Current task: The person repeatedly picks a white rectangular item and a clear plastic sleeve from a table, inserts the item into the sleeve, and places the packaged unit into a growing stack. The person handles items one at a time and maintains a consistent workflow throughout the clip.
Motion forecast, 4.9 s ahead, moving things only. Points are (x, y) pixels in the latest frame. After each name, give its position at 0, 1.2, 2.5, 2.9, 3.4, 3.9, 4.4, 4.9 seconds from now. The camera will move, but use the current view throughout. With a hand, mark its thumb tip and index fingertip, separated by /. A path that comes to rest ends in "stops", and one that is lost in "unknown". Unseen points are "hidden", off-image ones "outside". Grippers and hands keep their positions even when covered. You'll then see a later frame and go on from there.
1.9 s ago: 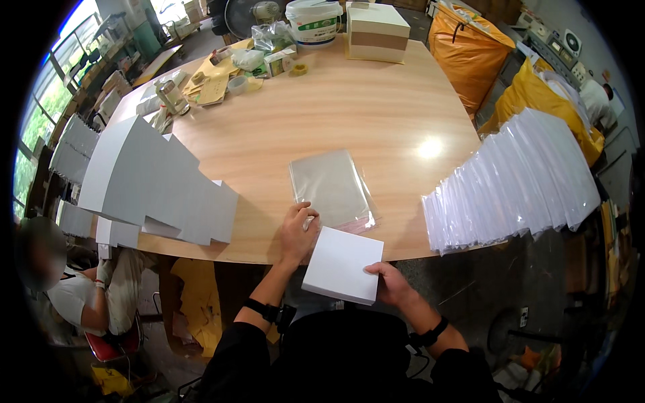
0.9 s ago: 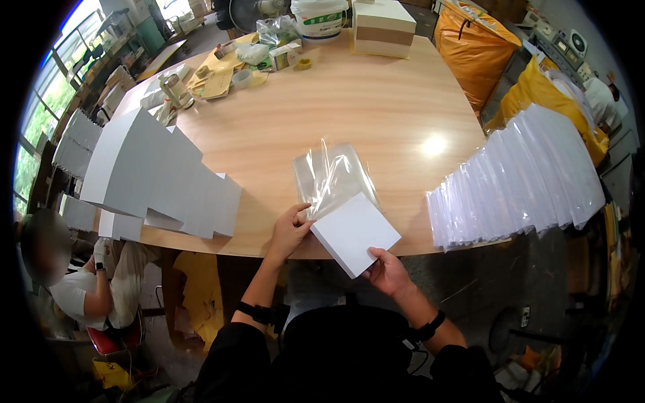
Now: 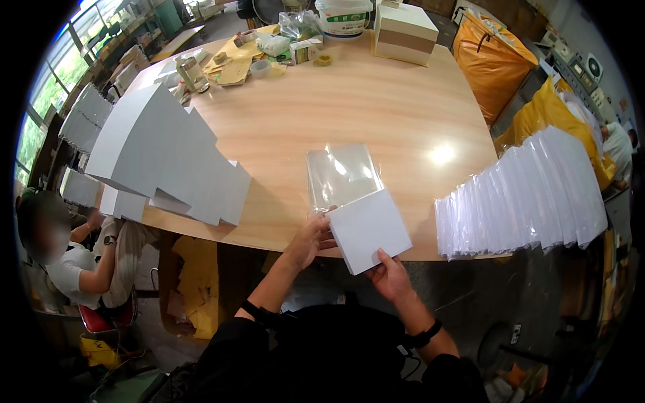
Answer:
small white paper bundle: (370, 231) (361, 249) (359, 250) (364, 243) (367, 241) (370, 238) (362, 239) (362, 232)
clear plastic sleeve: (345, 181) (343, 186) (343, 188) (344, 185) (346, 184) (343, 185) (349, 187) (355, 207)
left hand: (329, 220)/(330, 206) (320, 230)/(316, 214) (311, 224)/(305, 211) (317, 230)/(318, 228) (324, 237)/(331, 236) (330, 235)/(342, 231) (340, 225)/(346, 221) (346, 238)/(351, 231)
right hand: (379, 252)/(375, 239) (374, 266)/(368, 256) (378, 261)/(368, 255) (375, 260)/(371, 249) (378, 260)/(376, 247) (379, 262)/(377, 247) (364, 267)/(362, 270) (374, 256)/(364, 260)

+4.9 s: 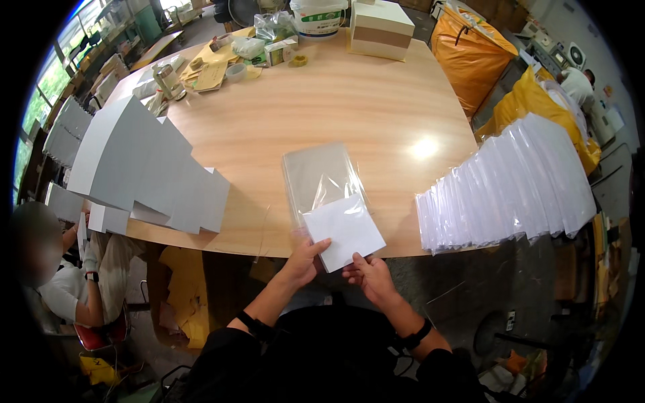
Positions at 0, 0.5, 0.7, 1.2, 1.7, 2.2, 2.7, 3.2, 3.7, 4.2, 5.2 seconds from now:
small white paper bundle: (344, 232) (341, 251) (344, 251) (330, 238) (330, 229) (319, 230) (324, 228) (329, 229) (328, 229) (327, 230) (331, 242)
clear plastic sleeve: (335, 207) (338, 232) (342, 236) (330, 238) (329, 235) (319, 233) (324, 232) (328, 235) (329, 236) (327, 237) (331, 242)
left hand: (327, 238)/(333, 231) (320, 256)/(331, 253) (319, 258)/(330, 253) (307, 259)/(316, 252) (309, 263)/(314, 267) (298, 263)/(292, 252) (297, 261)/(290, 253) (299, 259)/(304, 266) (354, 286)/(352, 280) (357, 291)/(352, 285) (298, 270)/(295, 269)
right hand: (357, 255)/(348, 260) (380, 247)/(378, 250) (365, 244)/(357, 241) (358, 268)/(352, 268) (359, 271)/(355, 271) (353, 266)/(356, 263) (348, 264)/(360, 260) (357, 258)/(349, 269) (365, 279)/(353, 284) (364, 258)/(350, 268) (360, 271)/(367, 270)

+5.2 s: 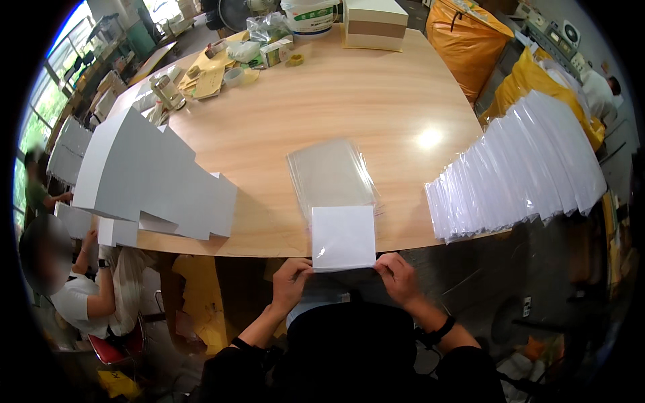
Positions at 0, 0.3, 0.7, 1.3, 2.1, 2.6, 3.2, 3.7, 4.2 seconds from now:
small white paper bundle: (344, 238) (346, 243) (341, 240) (428, 193) (535, 131) (556, 129) (555, 130) (558, 120) (509, 47)
clear plastic sleeve: (344, 238) (346, 243) (341, 240) (428, 193) (535, 131) (556, 129) (555, 130) (558, 120) (509, 47)
tall stack of plastic-wrapped paper packs: (514, 173) (514, 173) (514, 173) (514, 173) (514, 173) (514, 173) (505, 166) (508, 156) (471, 99)
left hand: (312, 269)/(309, 268) (310, 260)/(315, 262) (307, 250)/(320, 264) (379, 254)/(375, 256) (517, 58)/(528, 84) (458, 60)/(455, 61) (238, 244)/(242, 239) (255, 227)/(259, 225) (250, 226)/(259, 230)
right hand: (375, 266)/(381, 265) (380, 254)/(372, 258) (378, 248)/(361, 257) (514, 256)/(521, 265) (605, 173)/(584, 156) (589, 225)/(577, 207) (488, 229)/(460, 224) (494, 214)/(457, 210) (479, 155)/(449, 153)

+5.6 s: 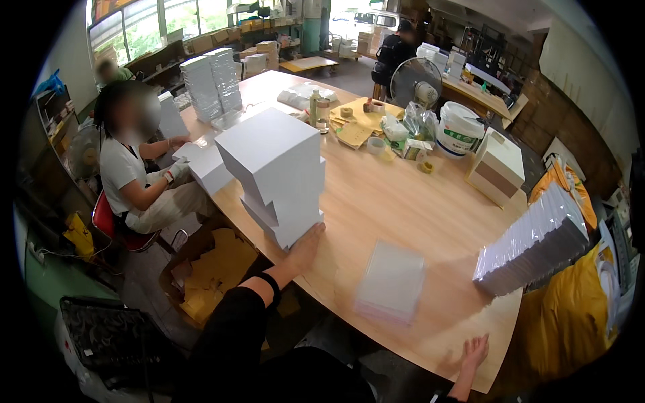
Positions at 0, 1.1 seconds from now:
tall staggered stack of white paper: (279, 179) (236, 151)
right hand: (491, 334)/(484, 335) (445, 381)/(464, 380)

